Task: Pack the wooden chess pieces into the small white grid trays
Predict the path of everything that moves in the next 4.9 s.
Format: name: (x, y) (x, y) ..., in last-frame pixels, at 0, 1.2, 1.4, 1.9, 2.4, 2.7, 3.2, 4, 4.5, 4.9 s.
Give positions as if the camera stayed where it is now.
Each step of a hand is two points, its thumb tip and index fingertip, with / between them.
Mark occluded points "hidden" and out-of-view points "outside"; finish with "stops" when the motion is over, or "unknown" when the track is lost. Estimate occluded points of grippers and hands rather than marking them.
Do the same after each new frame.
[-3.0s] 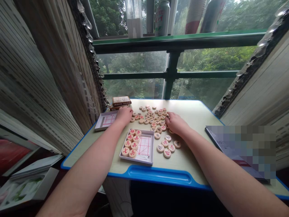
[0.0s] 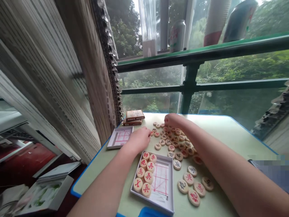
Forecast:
round wooden chess piece with black character: hidden hidden hidden hidden hidden hidden hidden (163, 126) (164, 158) (164, 162)
left hand: (150, 136)/(150, 137) (147, 136)/(148, 138) (148, 136)/(148, 138) (147, 136)/(147, 138) (145, 135)/(147, 137) (155, 141)/(154, 142) (155, 153)/(151, 156) (157, 136)/(152, 141) (158, 139)/(152, 143) (159, 140)/(152, 144)

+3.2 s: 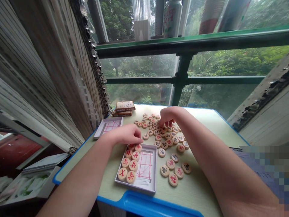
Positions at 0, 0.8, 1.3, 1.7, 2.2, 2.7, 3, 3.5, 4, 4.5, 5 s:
round wooden chess piece with black character: hidden (152, 116) (150, 146) (150, 151) stops
left hand: (141, 142)/(137, 145) (145, 126)/(140, 131) (146, 129)/(140, 133) (147, 130)/(140, 134) (146, 130)/(141, 134) (147, 131)/(141, 134) (147, 131)/(141, 135) (147, 132)/(141, 135) (147, 133)/(142, 136) (148, 134)/(146, 135) (148, 135)/(146, 135)
right hand: (158, 129)/(164, 127) (151, 119)/(148, 118) (148, 153)/(146, 146) (148, 156)/(147, 150) (150, 153)/(151, 152) (152, 154)/(150, 151) (151, 154)/(152, 153) (152, 154)/(150, 152) (151, 152)/(151, 149) (166, 136)/(165, 136) (163, 144)/(161, 143)

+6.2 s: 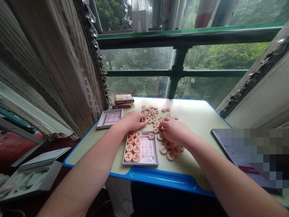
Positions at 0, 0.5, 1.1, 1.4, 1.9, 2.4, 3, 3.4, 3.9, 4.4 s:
left hand: (148, 123)/(144, 123) (147, 122)/(145, 122) (144, 122)/(145, 123) (145, 120)/(146, 122) (149, 139)/(151, 136) (150, 137)/(151, 136) (153, 139)/(151, 137) (152, 140)/(150, 138) (150, 138)/(151, 135) (150, 137)/(150, 133)
right hand: (164, 130)/(160, 129) (176, 122)/(172, 113) (183, 122)/(177, 118) (171, 122)/(169, 121) (177, 118)/(173, 111) (174, 120)/(172, 118) (176, 119)/(171, 118) (170, 118)/(171, 120) (175, 121)/(173, 122) (173, 129)/(172, 128)

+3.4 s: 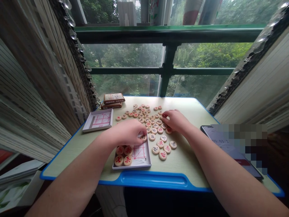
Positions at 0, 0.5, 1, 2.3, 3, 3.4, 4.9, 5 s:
round wooden chess piece with black character: hidden hidden (164, 124) (144, 136) stops
left hand: (143, 140)/(142, 138) (141, 139)/(143, 134) (141, 137)/(141, 133) (133, 134)/(136, 131) (137, 138)/(138, 134) (141, 137)/(143, 133) (143, 138)/(145, 133) (143, 138)/(145, 133)
right hand: (161, 116)/(162, 118) (167, 119)/(164, 120) (164, 127)/(164, 126) (143, 139)/(142, 137) (147, 132)/(146, 133) (154, 121)/(154, 124) (163, 120)/(160, 117) (164, 120)/(160, 117)

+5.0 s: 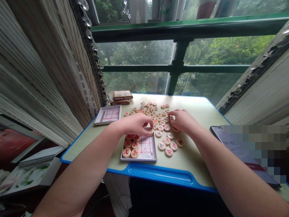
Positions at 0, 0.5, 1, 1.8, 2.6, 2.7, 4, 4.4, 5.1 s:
round wooden chess piece with black character: (170, 118) (162, 117) (153, 136) (150, 140) stops
left hand: (150, 134)/(151, 129) (150, 134)/(150, 129) (142, 130)/(144, 128) (142, 127)/(142, 128) (144, 126)/(137, 128) (144, 122)/(136, 125) (143, 117)/(142, 115) (143, 119)/(141, 116) (141, 120)/(139, 118)
right hand: (171, 119)/(167, 116) (163, 120)/(160, 117) (153, 141)/(150, 137) (150, 142)/(151, 141) (151, 140)/(152, 141) (151, 138)/(153, 141) (164, 118)/(162, 116) (166, 117)/(163, 115) (170, 116)/(168, 114)

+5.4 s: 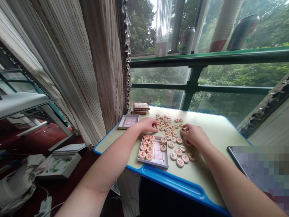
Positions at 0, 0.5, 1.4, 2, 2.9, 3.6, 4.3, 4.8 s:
left hand: (157, 131)/(156, 128) (160, 129)/(156, 124) (160, 130)/(159, 127) (161, 129)/(159, 127) (150, 121)/(152, 121) (147, 117)/(150, 117) (156, 122)/(157, 118) (157, 120)/(155, 122)
right hand: (182, 130)/(183, 127) (182, 130)/(181, 128) (183, 127)/(181, 127) (169, 130)/(167, 130) (176, 133)/(175, 133) (176, 131)/(176, 132) (174, 131)/(172, 127) (173, 131)/(171, 129)

